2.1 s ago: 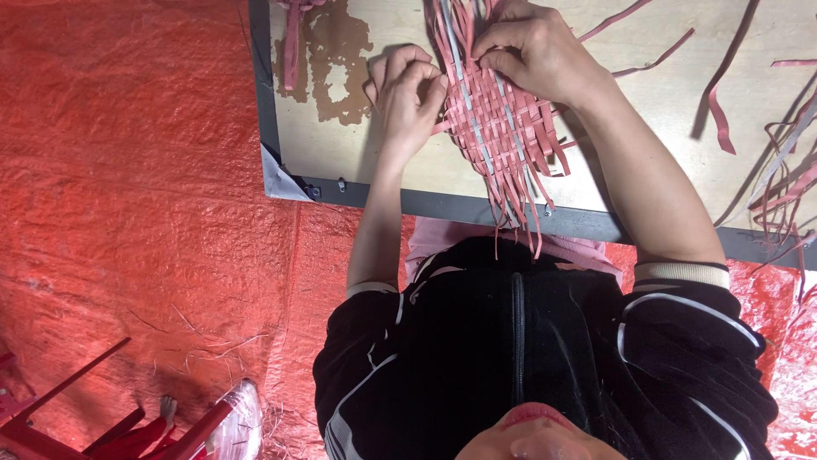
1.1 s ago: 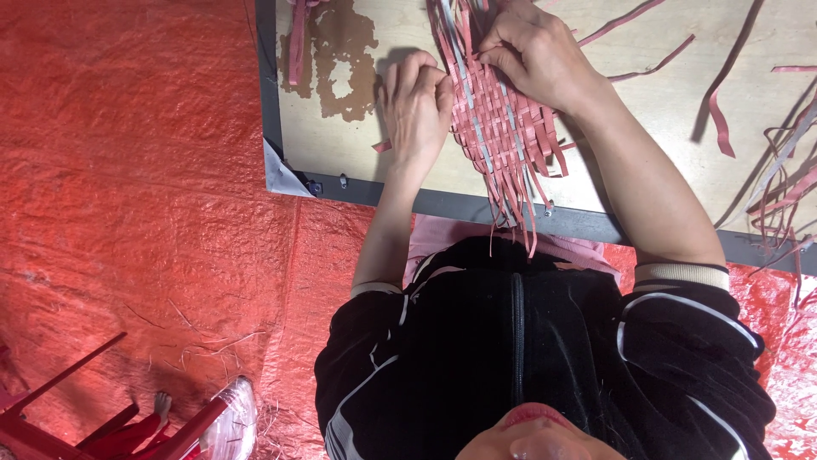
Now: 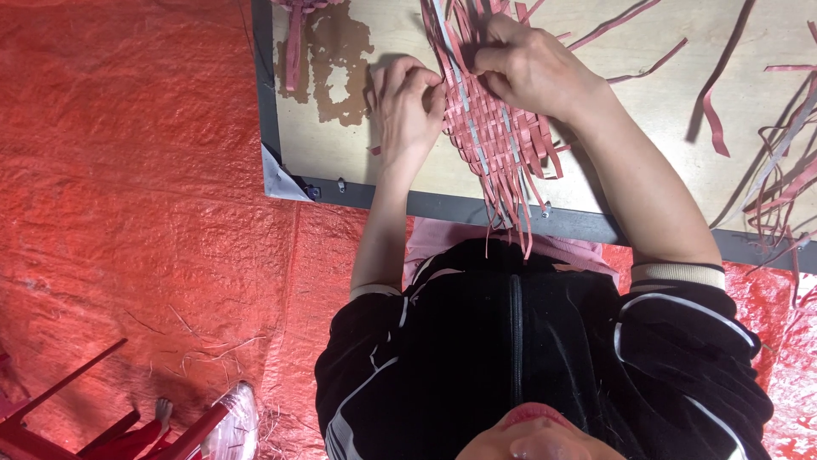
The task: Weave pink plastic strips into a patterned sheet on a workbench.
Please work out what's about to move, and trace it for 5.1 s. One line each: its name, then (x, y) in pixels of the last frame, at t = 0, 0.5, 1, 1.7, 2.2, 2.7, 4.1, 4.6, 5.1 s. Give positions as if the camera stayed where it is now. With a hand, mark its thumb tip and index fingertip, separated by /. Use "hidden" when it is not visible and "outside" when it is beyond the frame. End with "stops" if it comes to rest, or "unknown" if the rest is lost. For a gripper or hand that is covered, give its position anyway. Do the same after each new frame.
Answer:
left hand: (441, 88)/(434, 89) (439, 86)/(435, 93) (433, 80)/(439, 81) (442, 85)/(449, 74) (447, 85)/(453, 75) (435, 83)/(433, 79) (447, 97)/(441, 95) (464, 104)/(441, 86) (487, 113)/(462, 70)
right hand: (487, 66)/(484, 70) (481, 59)/(473, 61) (485, 57)/(478, 60) (483, 57)/(466, 63) (497, 55)/(468, 61) (485, 61)/(474, 68) (494, 68)/(459, 71) (490, 74)/(461, 79) (490, 62)/(473, 70)

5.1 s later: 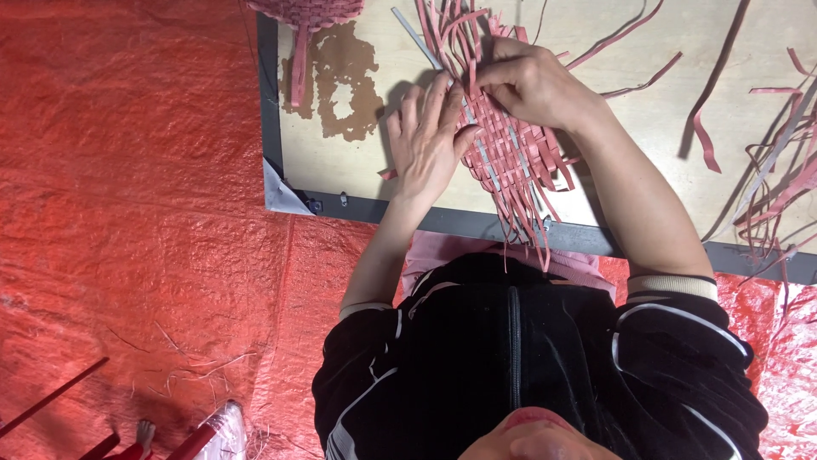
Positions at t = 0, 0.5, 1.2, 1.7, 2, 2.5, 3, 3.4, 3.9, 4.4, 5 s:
left hand: (482, 127)/(458, 86) (485, 125)/(454, 80) (479, 125)/(468, 93) (481, 128)/(473, 88) (481, 130)/(472, 93) (470, 102)/(468, 100) (470, 93)/(465, 85) (463, 99)/(463, 84) (462, 100)/(474, 93) (463, 98)/(465, 89) (460, 109)/(474, 88)
right hand: (486, 79)/(470, 86) (487, 87)/(475, 87) (509, 88)/(488, 90) (525, 77)/(497, 89) (487, 77)/(487, 88) (481, 96)/(490, 103) (505, 65)/(483, 77) (465, 56)/(476, 43) (478, 42)/(475, 44) (508, 82)/(511, 76) (496, 82)/(490, 72)

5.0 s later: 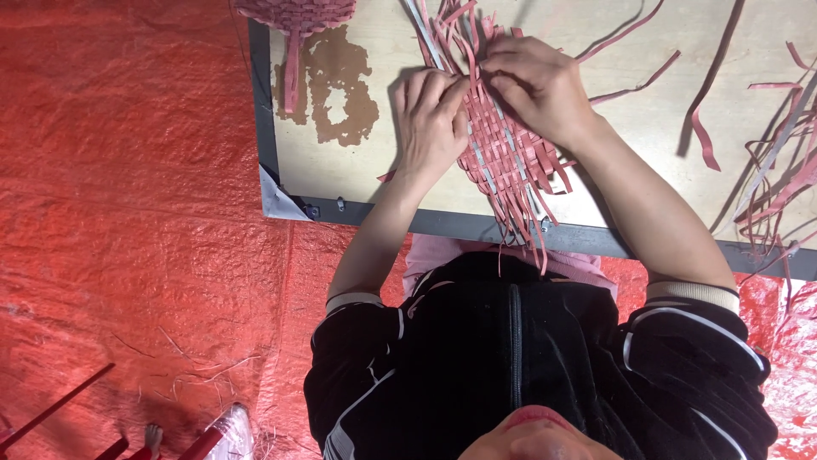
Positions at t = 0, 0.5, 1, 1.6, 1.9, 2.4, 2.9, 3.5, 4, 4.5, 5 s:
left hand: (454, 104)/(467, 82) (460, 104)/(468, 79) (463, 98)/(480, 67) (459, 102)/(473, 61) (459, 94)/(474, 71) (460, 99)/(473, 70) (464, 96)/(474, 71) (466, 92)/(474, 72) (463, 96)/(469, 68) stops
right hand: (489, 75)/(483, 65) (501, 82)/(483, 79) (517, 89)/(500, 118) (493, 70)/(486, 46) (502, 59)/(481, 49) (478, 38)/(495, 45) (481, 38)/(471, 33) (485, 28)/(483, 30) (498, 39)/(502, 38) (499, 95)/(493, 80) (494, 59)/(482, 53)

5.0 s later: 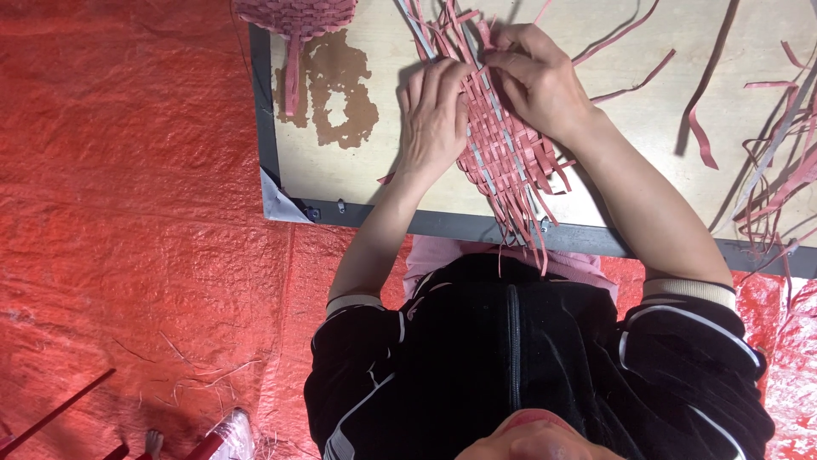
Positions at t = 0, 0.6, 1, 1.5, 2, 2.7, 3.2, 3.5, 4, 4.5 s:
left hand: (458, 98)/(464, 67) (457, 105)/(473, 67) (456, 109)/(477, 70) (445, 107)/(479, 75) (481, 90)/(478, 77) (458, 98)/(470, 85) (453, 109)/(470, 86) (455, 99)/(470, 83) (456, 105)/(466, 78) (468, 94)/(478, 77)
right hand: (494, 61)/(483, 55) (492, 61)/(493, 53) (495, 59)/(491, 54) (506, 54)/(510, 58) (503, 81)/(495, 80) (494, 62)/(477, 52) (495, 60)/(494, 60) (510, 103)/(508, 98) (503, 64)/(495, 67) (521, 69)/(494, 77)

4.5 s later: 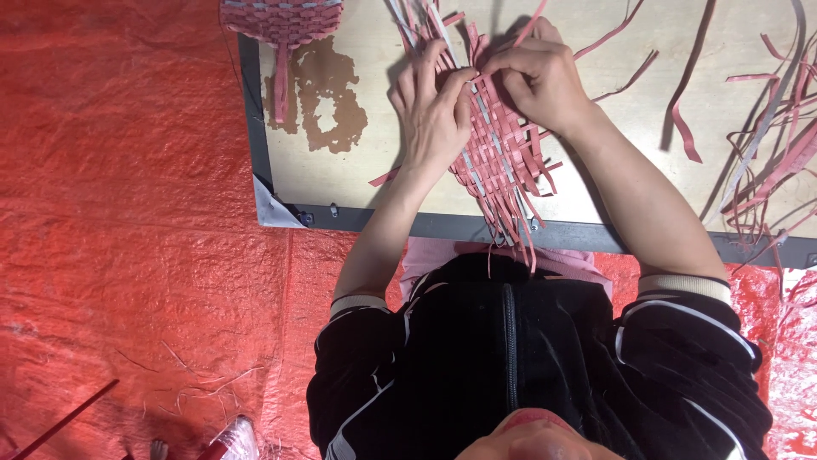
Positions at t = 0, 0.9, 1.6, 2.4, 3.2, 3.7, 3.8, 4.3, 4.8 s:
left hand: (461, 92)/(470, 75) (460, 84)/(476, 68) (465, 83)/(469, 73) (459, 88)/(473, 76) (452, 95)/(471, 72) (458, 88)/(469, 67) (461, 89)/(473, 74) (447, 102)/(475, 79) (448, 103)/(493, 67)
right hand: (512, 64)/(485, 73) (504, 57)/(488, 60) (489, 77)/(479, 69) (488, 64)/(480, 52) (482, 89)/(495, 58) (478, 88)/(524, 20) (488, 76)/(542, 4) (519, 54)/(490, 51) (504, 56)/(495, 54)

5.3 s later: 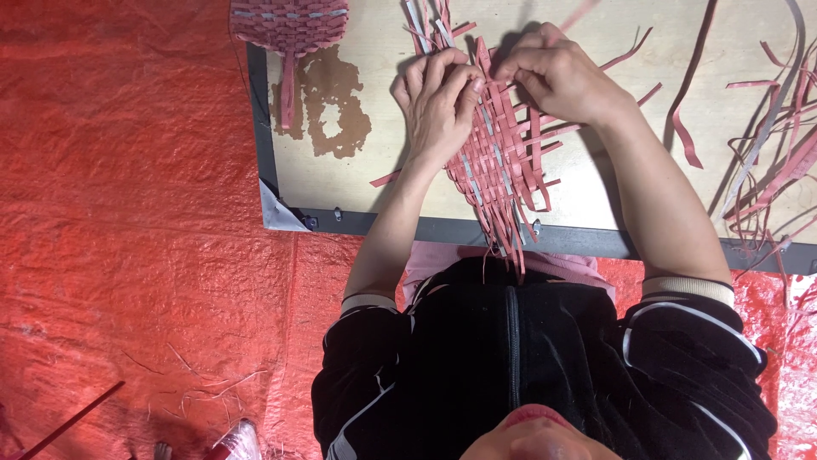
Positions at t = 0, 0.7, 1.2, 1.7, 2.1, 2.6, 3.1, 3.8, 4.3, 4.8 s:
left hand: (478, 81)/(479, 81) (474, 78)/(472, 80) (478, 88)/(481, 84) (416, 72)/(432, 62) (456, 130)/(442, 102) (447, 126)/(453, 97) (490, 119)/(470, 75) (493, 102)/(482, 94) (490, 101)/(494, 76) (497, 105)/(495, 69)
right hand: (511, 76)/(498, 78) (504, 91)/(502, 87) (501, 70)/(491, 80) (487, 106)/(489, 82) (484, 106)/(486, 78) (497, 79)/(490, 78) (494, 78)/(490, 82) (498, 76)/(488, 80) (516, 77)/(505, 79) (512, 79)/(503, 81)

